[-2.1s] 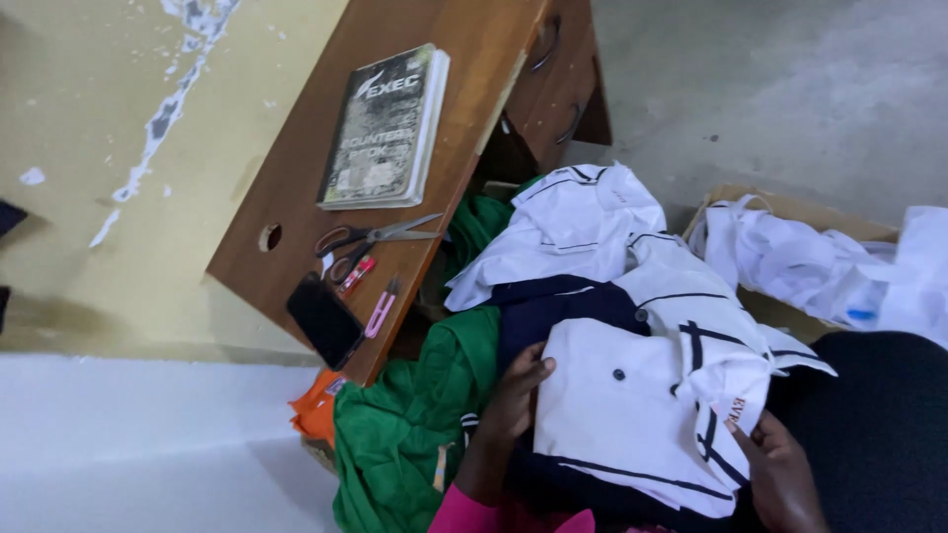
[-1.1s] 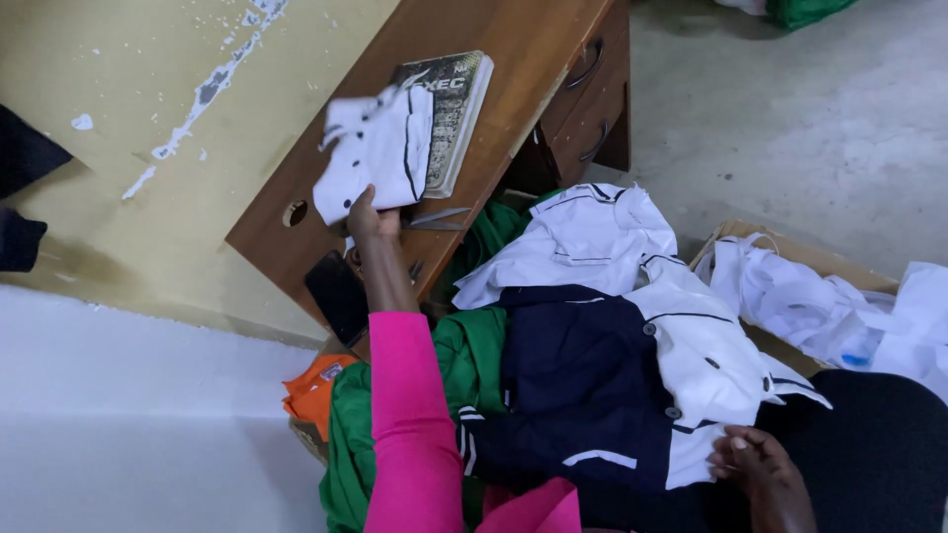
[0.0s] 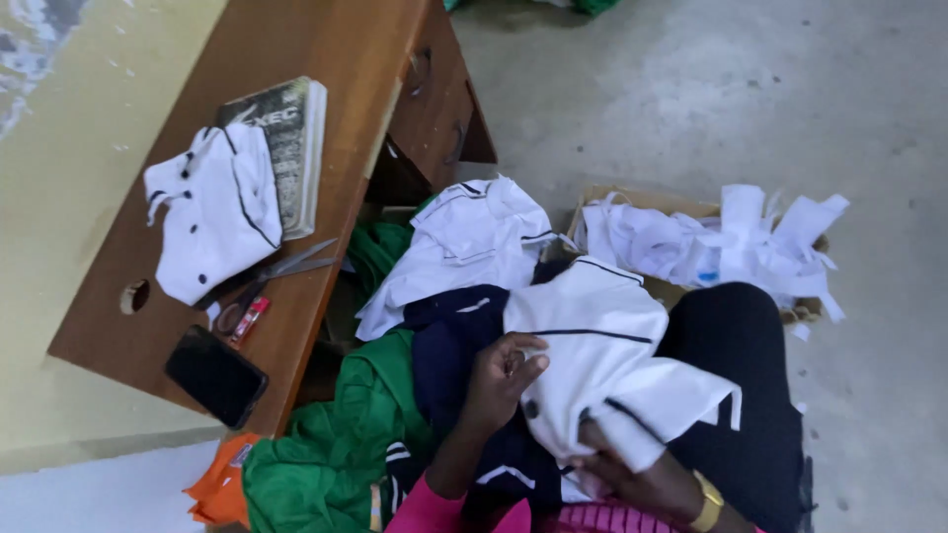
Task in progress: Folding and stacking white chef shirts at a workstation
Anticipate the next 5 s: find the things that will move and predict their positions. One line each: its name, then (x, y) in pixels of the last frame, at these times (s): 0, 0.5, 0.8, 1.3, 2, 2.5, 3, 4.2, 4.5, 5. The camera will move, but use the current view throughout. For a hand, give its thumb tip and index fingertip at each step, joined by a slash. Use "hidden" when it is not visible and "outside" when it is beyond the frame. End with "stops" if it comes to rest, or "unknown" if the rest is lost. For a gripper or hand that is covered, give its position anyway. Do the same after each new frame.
white chef shirt embroidered EVE K.: (607, 363) (627, 355) (609, 376) (607, 371) (608, 373) (609, 362) (622, 365) (660, 359) (650, 354) (653, 379)
pink thread snips: (389, 336) (467, 352) (520, 363) (477, 342) (506, 376) (439, 351) (537, 366) (629, 456) (653, 479) (625, 383)
left hand: (544, 358)/(545, 350) (618, 420)/(603, 370) (543, 352)/(529, 394) (492, 320)/(492, 352) (517, 376)/(539, 365) (446, 336)/(432, 331) (559, 358)/(550, 344) (660, 454)/(656, 443) (667, 492)/(672, 459) (613, 404)/(639, 392)
right hand: (577, 460)/(557, 436) (553, 440)/(549, 407) (623, 382)/(642, 371) (655, 378)/(651, 373) (614, 367)/(625, 292) (624, 345)/(642, 374) (641, 428)/(607, 360) (691, 458)/(684, 381) (687, 396)/(674, 387) (674, 434)/(678, 407)

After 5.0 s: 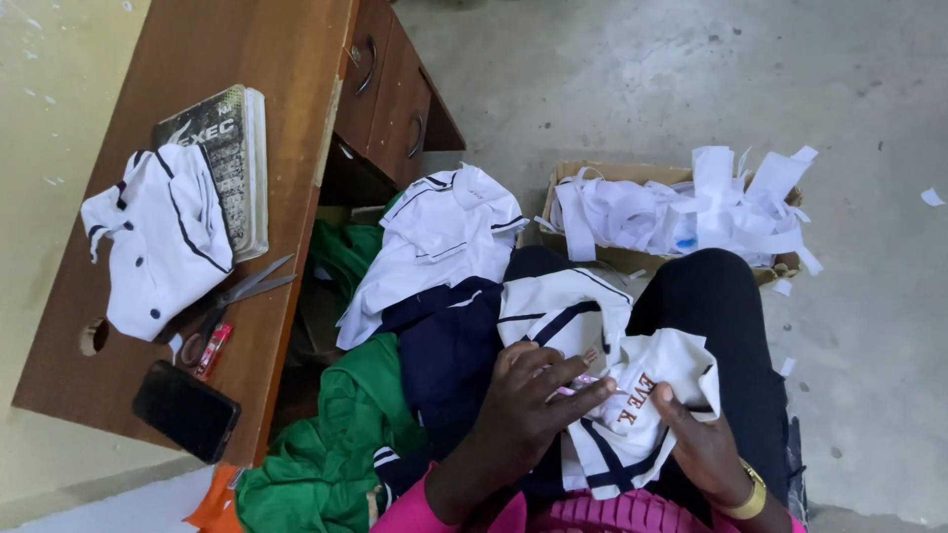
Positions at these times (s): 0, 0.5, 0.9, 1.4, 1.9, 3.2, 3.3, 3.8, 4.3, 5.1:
pink thread snips: (581, 385) (587, 389) (585, 390) (589, 394) (587, 393) (603, 395) (602, 395) (598, 387) (575, 394) (540, 365)
left hand: (584, 397)/(608, 382) (599, 411)/(600, 382) (605, 404)/(607, 387) (603, 401)/(606, 387) (603, 396)/(607, 392) (614, 404)/(618, 381) (613, 406)/(619, 382) (605, 393)/(608, 373) (573, 384)/(581, 387) (575, 353)/(563, 318)
right hand: (655, 413)/(656, 387) (658, 384)/(656, 349) (641, 416)/(641, 373) (648, 395)/(654, 354) (647, 399)/(646, 366) (648, 419)/(630, 373) (650, 421)/(633, 375) (655, 418)/(628, 367) (658, 405)/(655, 358) (634, 398)/(641, 365)

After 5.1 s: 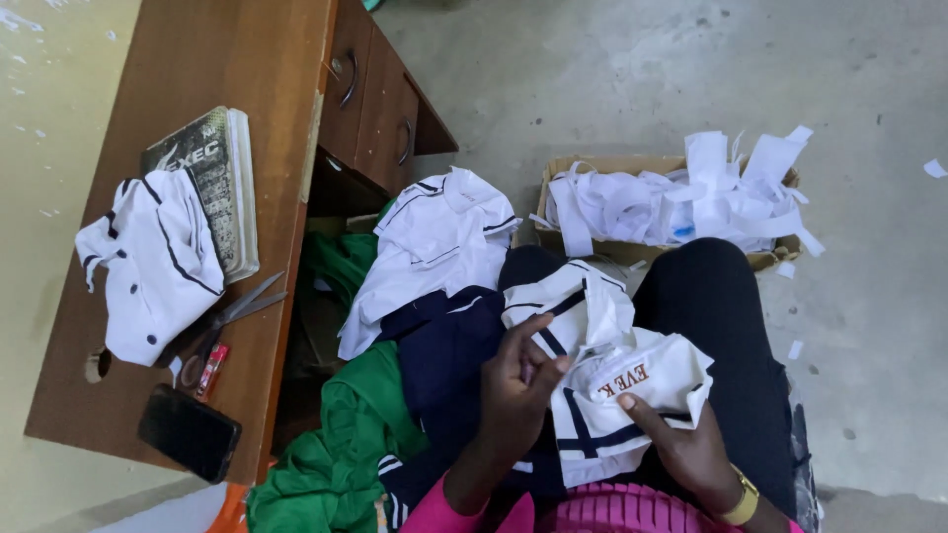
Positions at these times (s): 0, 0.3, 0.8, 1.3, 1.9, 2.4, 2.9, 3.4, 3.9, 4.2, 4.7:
pink thread snips: (529, 370) (598, 402) (599, 398) (602, 401) (594, 401) (604, 408) (600, 412) (598, 413) (599, 406) (567, 377) (400, 379)
left hand: (564, 358)/(551, 322) (604, 412)/(601, 374) (602, 411)/(597, 373) (603, 415)/(600, 385) (597, 412)/(591, 379) (607, 425)/(605, 389) (596, 427)/(602, 392) (597, 424)/(601, 395) (599, 422)/(597, 388) (578, 402)/(568, 371) (240, 369)/(238, 353)
right hand: (626, 400)/(633, 366) (624, 401)/(628, 378) (626, 405)/(640, 370) (628, 410)/(641, 376) (611, 417)/(619, 380) (625, 418)/(623, 391) (621, 420)/(617, 392) (611, 423)/(604, 393) (622, 413)/(630, 375) (631, 410)/(647, 372) (670, 422)/(646, 351)

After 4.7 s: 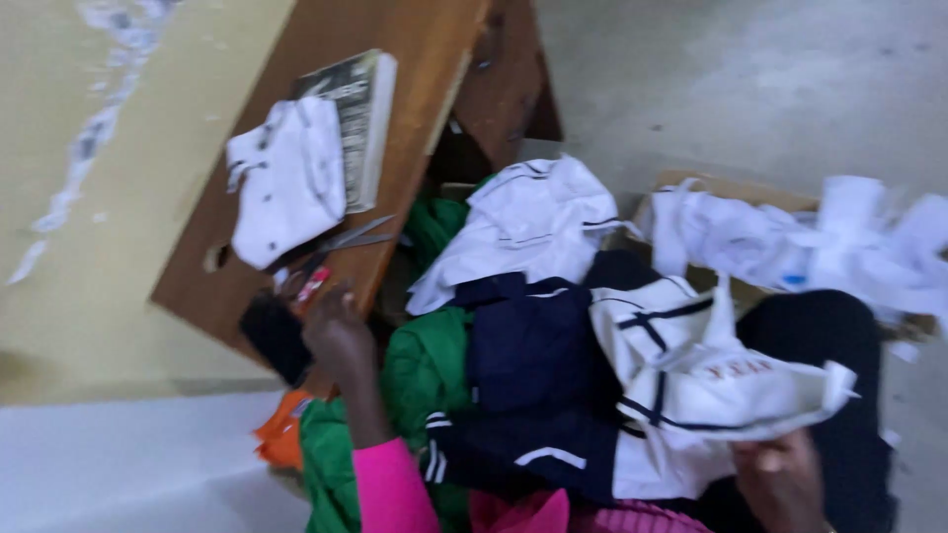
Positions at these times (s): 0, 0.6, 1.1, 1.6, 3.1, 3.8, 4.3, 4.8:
white chef shirt embroidered EVE K.: (704, 382) (716, 388) (700, 385) (699, 385) (715, 367) (723, 369) stops
pink thread snips: (486, 344) (340, 310) stops
white backing paper strip: hidden hidden hidden hidden (714, 438) (795, 494) hidden hidden
left hand: (345, 297)/(345, 283) (714, 438)/(730, 428) (704, 416)/(706, 411) (696, 402)/(682, 423) (707, 441)/(708, 434) (727, 486)/(729, 470) unknown
right hand: (766, 464)/(745, 384) (777, 354)/(764, 376) (746, 420)/(738, 366) (723, 421)/(736, 398) (781, 430)/(787, 399) (781, 456)/(738, 447) unknown

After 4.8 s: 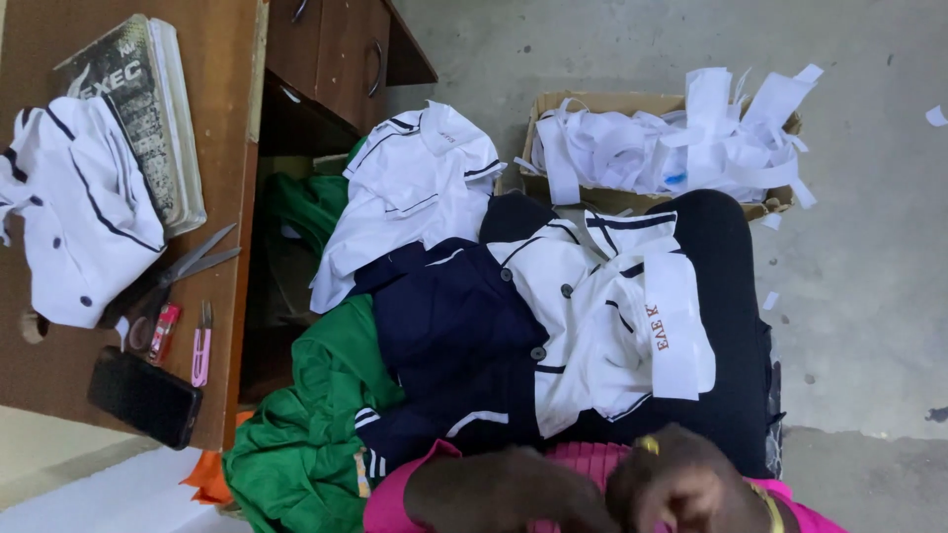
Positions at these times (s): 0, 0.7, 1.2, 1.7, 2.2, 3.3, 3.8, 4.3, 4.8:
white chef shirt embroidered EVE K.: (607, 320) (607, 320) (607, 320) (607, 320) (607, 320) (630, 292) (613, 308) stops
white backing paper strip: hidden (643, 376) (633, 316) (629, 306) (634, 311) (573, 123) hidden hidden hidden
right hand: (623, 528)/(641, 507) (624, 360)/(611, 341) (622, 326)/(610, 344) (620, 303)/(605, 300) (621, 310)/(619, 305) (659, 258)/(640, 260) (661, 291)/(654, 274) (662, 361)/(672, 341) (669, 366)/(694, 378)

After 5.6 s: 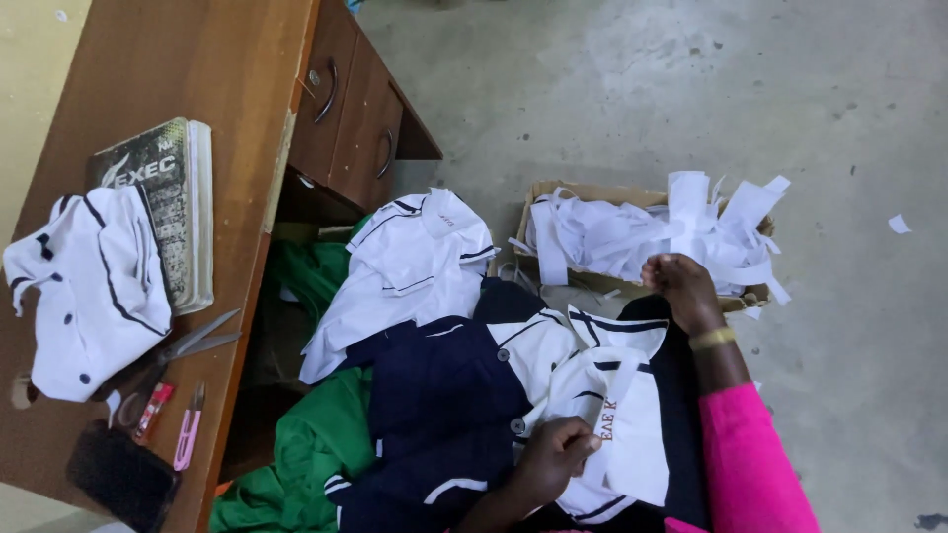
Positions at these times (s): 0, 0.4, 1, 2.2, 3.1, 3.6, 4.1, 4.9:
white chef shirt embroidered EVE K.: (590, 403) (596, 415) (590, 443) (589, 458) (593, 468) (588, 453) (600, 472) (642, 444)
small white backing paper scrap: hidden hidden hidden (483, 505) (579, 481) (553, 476) (529, 472) (639, 328)
left hand: (599, 439)/(587, 456) (618, 462)/(609, 476) (611, 503)/(601, 520) (501, 518)/(504, 521) (593, 497)/(601, 495) outside (559, 453)/(565, 487) (639, 336)/(639, 321)
right hand: (663, 260)/(657, 267) (647, 439)/(619, 437) (610, 479)/(628, 501) outside/(613, 531) (607, 521)/(614, 519) outside (638, 483)/(623, 457) (755, 429)/(731, 405)

